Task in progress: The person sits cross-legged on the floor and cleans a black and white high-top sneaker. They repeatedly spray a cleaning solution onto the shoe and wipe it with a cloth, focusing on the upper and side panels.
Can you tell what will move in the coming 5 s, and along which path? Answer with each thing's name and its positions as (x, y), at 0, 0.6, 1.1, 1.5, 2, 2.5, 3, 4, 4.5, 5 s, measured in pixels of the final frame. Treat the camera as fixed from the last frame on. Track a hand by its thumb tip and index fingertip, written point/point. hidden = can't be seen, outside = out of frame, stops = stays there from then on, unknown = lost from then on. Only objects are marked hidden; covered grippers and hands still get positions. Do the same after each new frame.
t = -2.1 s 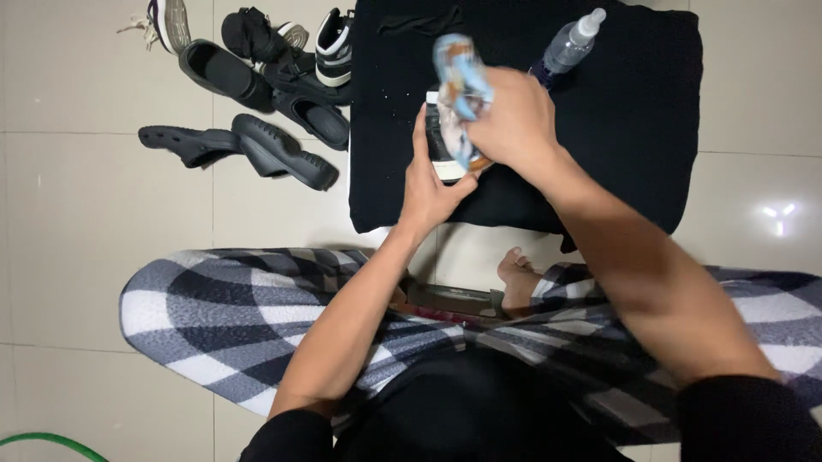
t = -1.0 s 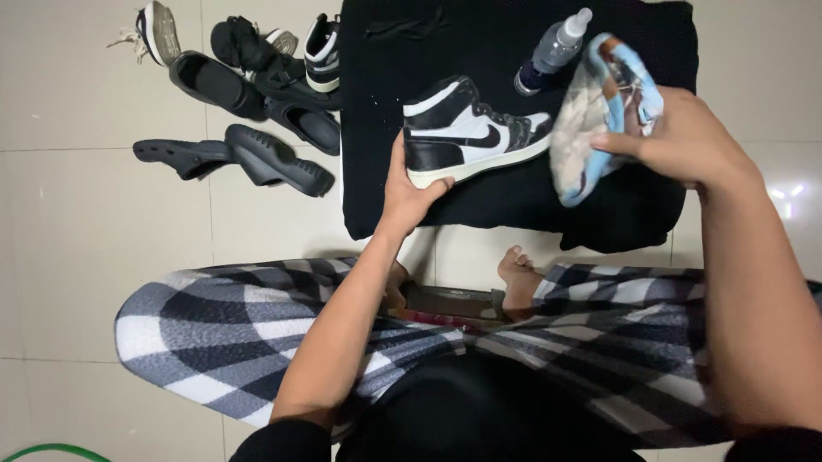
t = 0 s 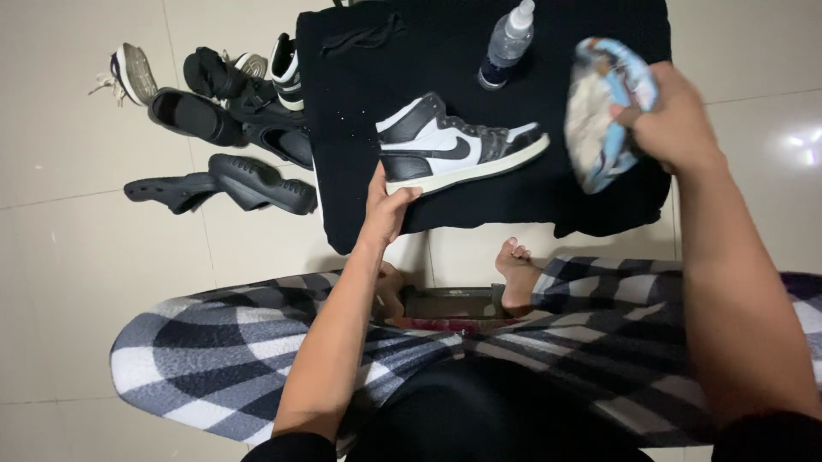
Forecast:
blue and beige patterned cloth: (606, 113) (575, 131) stops
clear spray bottle: (505, 47) (505, 47) (505, 47) (532, 43) (525, 134) (487, 223) (485, 228) (473, 230) (470, 225) (474, 218)
left hand: (416, 191)/(408, 150) (415, 195)/(407, 153) (424, 190)/(411, 150) (429, 191)/(415, 157) (428, 186)/(411, 149) (437, 196)/(403, 133) stops
right hand: (617, 108)/(633, 87) (599, 93)/(612, 79) (562, 16)/(547, 0) outside/(550, 2) (623, 24)/(546, 90) (547, 128)/(484, 202) (483, 143)/(464, 201) (462, 157)/(454, 197) (463, 152)/(453, 197) (470, 142)/(458, 194)

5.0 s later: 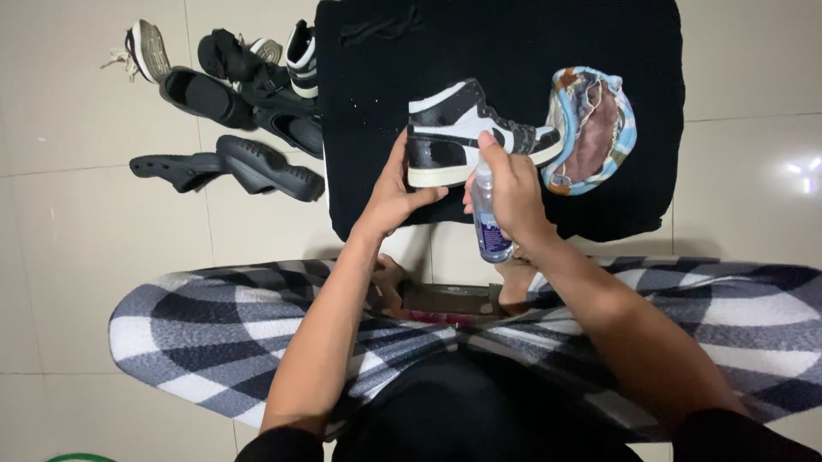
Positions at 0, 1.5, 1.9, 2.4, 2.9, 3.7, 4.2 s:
black and white high-top sneaker: (470, 136) (471, 140) (469, 138) (464, 136) (487, 121) (475, 127) (483, 131)
blue and beige patterned cloth: (590, 131) (590, 131) (590, 131) (583, 129) (529, 141) (498, 152) (499, 154)
clear spray bottle: (489, 216) (486, 211) (582, 46) (561, 39) stops
left hand: (444, 194)/(416, 123) (443, 200)/(418, 128) (430, 188)/(413, 129) (422, 183)/(409, 141) (452, 169)/(435, 122) (460, 166)/(437, 110) (466, 172)/(445, 110)
right hand: (486, 140)/(470, 192) (490, 146)/(469, 188) outside (551, 103)/(621, 43) (535, 119)/(515, 73) (464, 144)/(447, 117) (466, 153)/(447, 133)

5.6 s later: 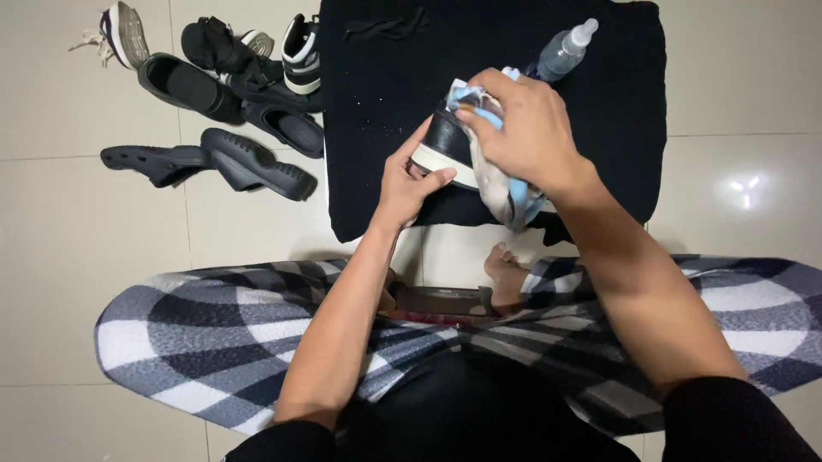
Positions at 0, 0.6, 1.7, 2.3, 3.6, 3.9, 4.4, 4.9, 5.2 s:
black and white high-top sneaker: (473, 144) (474, 142) (475, 148) (471, 155) (478, 173) (471, 159) (479, 148) (461, 132) (463, 129)
blue and beige patterned cloth: (496, 157) (503, 154) (511, 148) (469, 80) (523, 128) (521, 200) (528, 166) (457, 126) (441, 120)
left hand: (452, 173)/(438, 119) (451, 175)/(437, 120) (451, 178)/(436, 122) (446, 173)/(431, 122) (449, 190)/(426, 145) (453, 177)/(426, 139) (456, 176)/(429, 134) (443, 161)/(418, 136) (445, 162)/(421, 138)
right hand: (462, 117)/(473, 95) (479, 104)/(494, 97) (488, 86)/(506, 74) (449, 113)/(506, 37) (516, 129)/(537, 50) (524, 176)/(504, 115) (526, 163)/(531, 100) (481, 136)/(475, 79) (455, 133)/(468, 87)

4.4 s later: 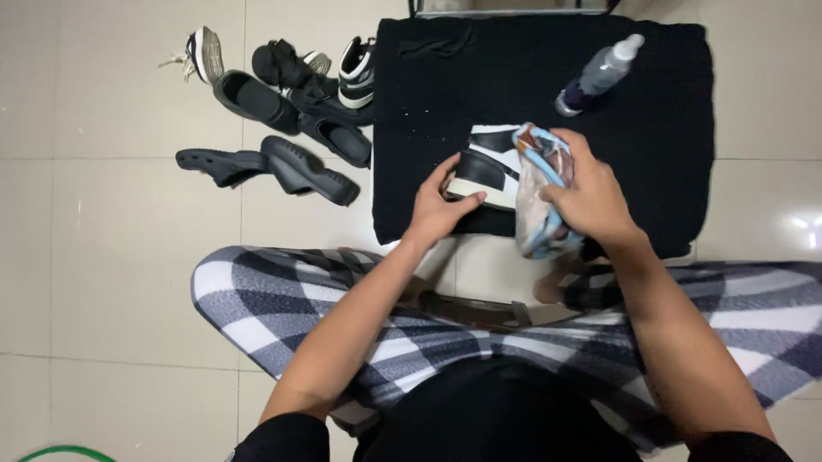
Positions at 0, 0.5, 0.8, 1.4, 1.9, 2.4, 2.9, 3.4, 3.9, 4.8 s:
black and white high-top sneaker: (506, 172) (490, 156) (492, 154) (486, 154) (499, 170) (491, 164) (497, 158) (492, 155) (490, 156) (495, 144)
blue and beige patterned cloth: (543, 190) (474, 145) (460, 139) (450, 139) (614, 170) (628, 170) (640, 168) stops
clear spray bottle: (597, 77) (597, 77) (597, 77) (597, 77) (597, 77) (597, 77) (611, 89) (569, 204) (546, 221) (533, 225)
left hand: (482, 197)/(460, 157) (470, 182)/(449, 158) (472, 183)/(452, 160) (474, 181)/(449, 159) (462, 195)/(451, 151) (452, 191)/(451, 187) (460, 185)/(456, 173) (461, 187)/(449, 165) (463, 190)/(451, 171) (466, 176)/(444, 150)
right hand: (548, 188)/(556, 131) (506, 161)/(503, 109) (482, 157)/(497, 116) (479, 157)/(497, 115) (624, 158)/(650, 136) (616, 152)/(641, 119) (602, 64)/(612, 56) (577, 172)/(556, 166) (569, 156)/(517, 200) (544, 151)/(508, 198)

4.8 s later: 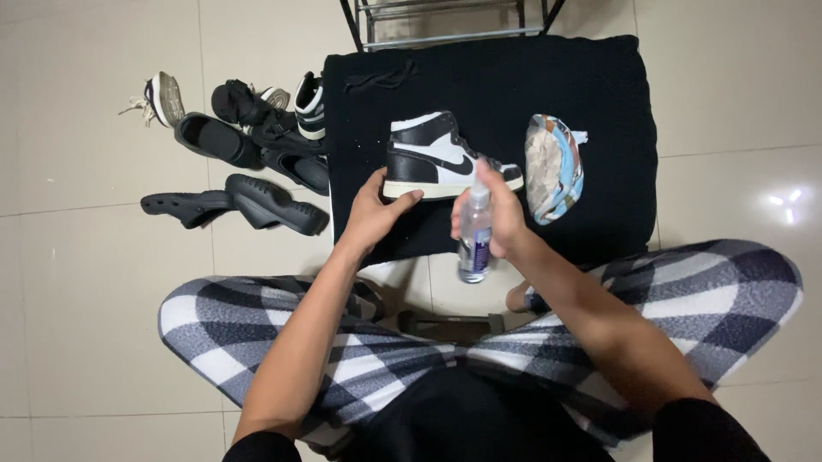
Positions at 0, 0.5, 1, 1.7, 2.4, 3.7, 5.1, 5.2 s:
black and white high-top sneaker: (443, 159) (443, 160) (442, 158) (443, 161) (443, 164) (439, 162) (456, 184) (453, 182)
blue and beige patterned cloth: (554, 168) (554, 168) (554, 168) (554, 168) (554, 168) (554, 168) (556, 164) (504, 196)
clear spray bottle: (475, 234) (476, 235) (470, 234) (469, 227) (467, 223) (474, 220) (503, 84) (503, 84)
left hand: (419, 193)/(398, 171) (416, 194)/(392, 168) (417, 194)/(399, 169) (418, 198)/(401, 171) (419, 199)/(401, 169) (414, 196)/(398, 168) (416, 208)/(414, 185) (419, 208)/(415, 182)
right hand: (486, 161)/(461, 209) (460, 172)/(454, 216) (455, 175)/(450, 216) (470, 162)/(451, 203) (473, 158)/(451, 197) (487, 161)/(462, 196) (560, 153)/(563, 118) (506, 172)/(505, 131)

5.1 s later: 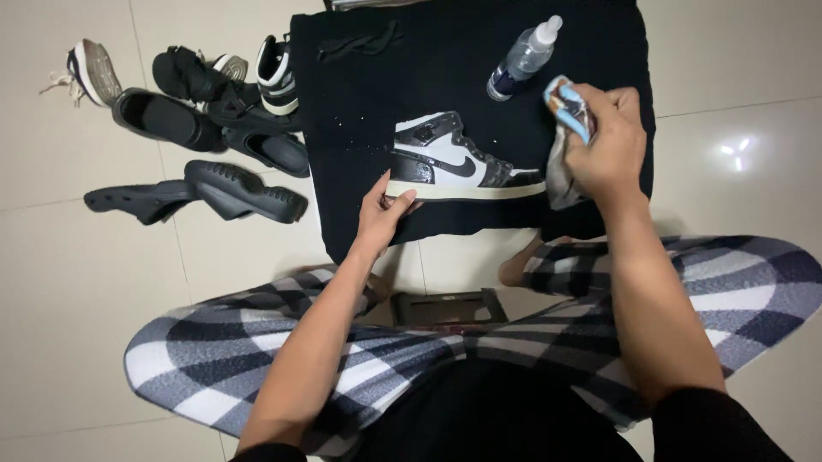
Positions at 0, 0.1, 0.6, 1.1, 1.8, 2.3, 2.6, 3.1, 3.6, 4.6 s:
black and white high-top sneaker: (452, 163) (448, 161) (459, 160) (455, 168) (462, 167) (457, 168) (463, 165) (486, 167) (491, 164) (461, 158)
blue and beige patterned cloth: (568, 141) (525, 183) (475, 228) (473, 162) (477, 211) (478, 179) (466, 203) (446, 203) (419, 189) (489, 208)
left hand: (412, 192)/(406, 166) (414, 191)/(407, 163) (427, 198)/(413, 162) (445, 209)/(428, 158) (448, 209)/(427, 159) (443, 214)/(425, 159) (441, 219)/(419, 156) (469, 250)/(424, 147) (473, 225)/(433, 156) (447, 185)/(418, 144)
right hand: (567, 128)/(572, 89) (518, 154)/(519, 109) (450, 184)/(433, 163) (465, 115)/(474, 88) (458, 177)/(469, 143) (465, 154)/(487, 111) (445, 198)/(470, 137) (445, 199)/(441, 168) (424, 180)/(423, 170) (476, 169)/(477, 130)

